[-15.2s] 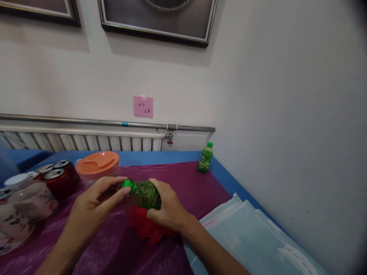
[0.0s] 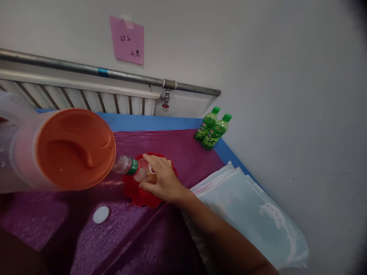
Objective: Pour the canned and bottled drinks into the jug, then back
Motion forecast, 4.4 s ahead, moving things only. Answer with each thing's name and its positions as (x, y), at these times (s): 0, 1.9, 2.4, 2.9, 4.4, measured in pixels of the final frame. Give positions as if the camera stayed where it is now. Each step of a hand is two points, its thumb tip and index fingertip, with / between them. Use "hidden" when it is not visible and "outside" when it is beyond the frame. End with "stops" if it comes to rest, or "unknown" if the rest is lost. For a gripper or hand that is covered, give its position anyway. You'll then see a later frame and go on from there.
clear bottle with red and green label: (136, 169) (162, 162) (162, 165) (166, 162) (143, 178)
white bottle cap: (102, 215) (102, 215) (102, 215) (102, 215) (119, 179)
right hand: (139, 184)/(141, 156) (152, 174)/(163, 150) (153, 175)/(164, 151) (155, 175)/(167, 149) (148, 187)/(143, 164)

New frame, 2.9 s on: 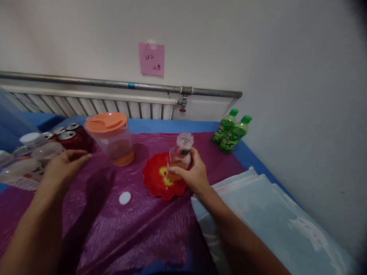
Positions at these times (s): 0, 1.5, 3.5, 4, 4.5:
clear bottle with red and green label: (179, 157) (160, 168) (245, 149) stops
white bottle cap: (125, 198) (142, 160) hidden (264, 128) (264, 128)
white-capped bottle with floral label: (20, 173) (20, 173) (20, 173) (36, 178) (142, 183)
left hand: (102, 165)/(97, 163) (150, 157)/(137, 161) (43, 178)/(37, 176) (55, 174)/(40, 172) (130, 180)/(123, 157)
right hand: (169, 167)/(181, 146) (163, 177)/(160, 156) (203, 159)/(204, 152) (149, 177)/(147, 161) (145, 207)/(141, 167)

